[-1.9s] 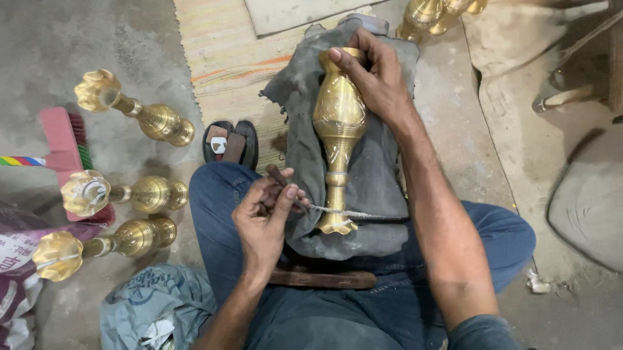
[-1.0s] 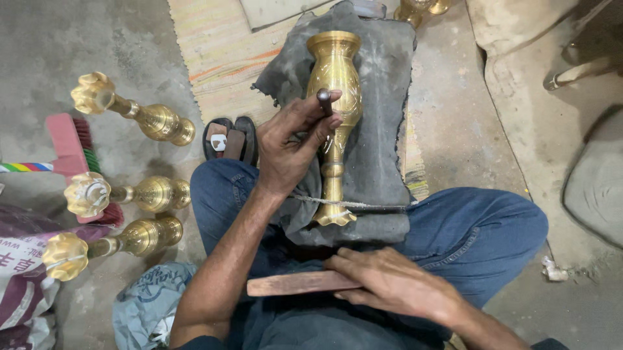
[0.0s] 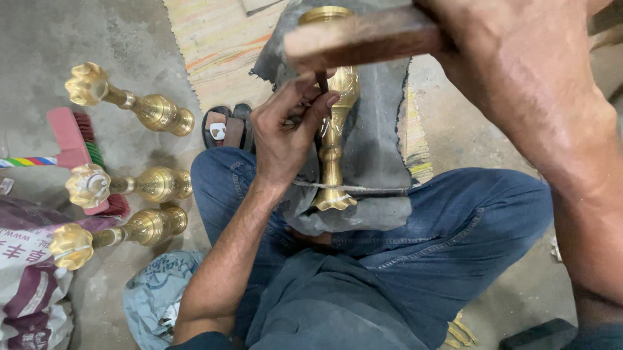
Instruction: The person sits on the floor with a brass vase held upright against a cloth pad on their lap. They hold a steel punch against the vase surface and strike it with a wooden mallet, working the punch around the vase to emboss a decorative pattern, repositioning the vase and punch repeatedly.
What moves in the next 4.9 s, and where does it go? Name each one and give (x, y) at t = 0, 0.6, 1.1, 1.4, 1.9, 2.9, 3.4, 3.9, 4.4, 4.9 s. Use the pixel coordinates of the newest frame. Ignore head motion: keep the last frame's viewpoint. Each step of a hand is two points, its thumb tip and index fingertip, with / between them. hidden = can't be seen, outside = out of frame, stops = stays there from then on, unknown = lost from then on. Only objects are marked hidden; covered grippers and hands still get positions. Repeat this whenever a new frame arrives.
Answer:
steel punch: (322, 84) (323, 90) (318, 84) (319, 94) (319, 94) (316, 100) (321, 104) (319, 103) (315, 112) (314, 114)
wooden block mallet: (448, 27) (442, 40) (433, 23) (427, 38) (426, 33) (431, 46) (423, 42) (426, 33) (418, 45) (428, 51)
left hand: (333, 100)/(326, 74) (333, 101)/(323, 77) (331, 101)/(321, 76) (330, 104)/(320, 82) (331, 109)/(322, 87) (326, 110)/(314, 86) (332, 117)/(323, 92) (327, 118)/(320, 93) (325, 122)/(313, 102) (323, 123)/(309, 100)
right hand: (439, 46)/(462, 18) (441, 46)/(440, 26) (435, 48)/(435, 24) (422, 52)/(434, 30) (418, 61)/(439, 36) (444, 41)/(437, 28) (419, 64)/(443, 39) (431, 60)/(429, 19) (435, 47)/(432, 38) (420, 49)/(420, 35)

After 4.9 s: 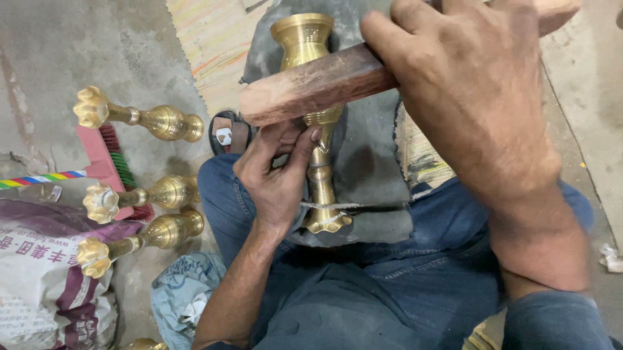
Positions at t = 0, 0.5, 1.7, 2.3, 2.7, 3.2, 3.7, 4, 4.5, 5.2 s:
steel punch: (301, 125) (303, 129) hidden hidden hidden hidden (257, 141) (312, 111) stops
wooden block mallet: (404, 60) (391, 64) (395, 65) (392, 64) (394, 62) (385, 61) (323, 7) (340, 1) (426, 43) (421, 54)
left hand: (312, 133)/(293, 111) (315, 137)/(298, 120) (320, 138)/(304, 121) (322, 141)/(308, 122) (325, 141)/(311, 120) (315, 145)/(299, 131) (275, 144)/(265, 129) (325, 126)/(307, 99) (325, 125)/(311, 108) (323, 125)/(310, 103)
right hand: (403, 53)/(398, 40) (403, 67)/(400, 50) (410, 62)/(403, 47) (404, 62)/(402, 48) (402, 64)/(401, 45) (380, 60)/(386, 37) (313, 39)/outside (326, 32)/outside (426, 53)/(409, 24) (446, 55)/(431, 42)

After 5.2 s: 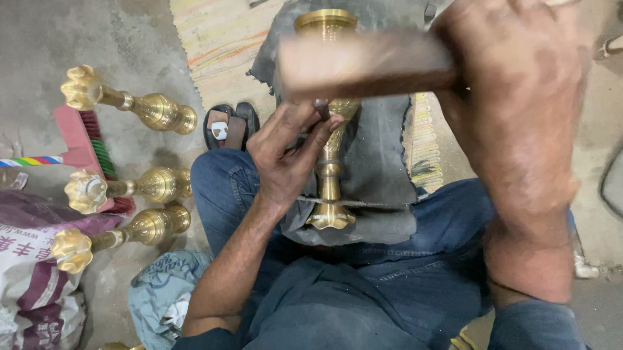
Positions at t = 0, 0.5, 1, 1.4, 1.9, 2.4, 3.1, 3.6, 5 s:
steel punch: (323, 110) (324, 113) (324, 107) (327, 111) (326, 103) (326, 113) (329, 97) (314, 112) hidden
wooden block mallet: (443, 60) (449, 66) (432, 56) (432, 63) (425, 48) (450, 66) (436, 53) (433, 45) (423, 65)
left hand: (334, 123)/(324, 101) (335, 122)/(323, 102) (337, 124)/(327, 96) (334, 123)/(324, 97) (336, 123)/(327, 102) (333, 122)/(325, 99) (335, 119)/(326, 93) (328, 121)/(320, 101) (317, 121)/(308, 107)
right hand: (465, 63)/(456, 49) (458, 74)/(458, 53) (439, 71)/(441, 44) (429, 71)/(437, 35) (450, 57)/(446, 38) (460, 72)/(457, 58) (453, 76)/(458, 45) (449, 71)/(453, 42) (440, 87)/(437, 60)

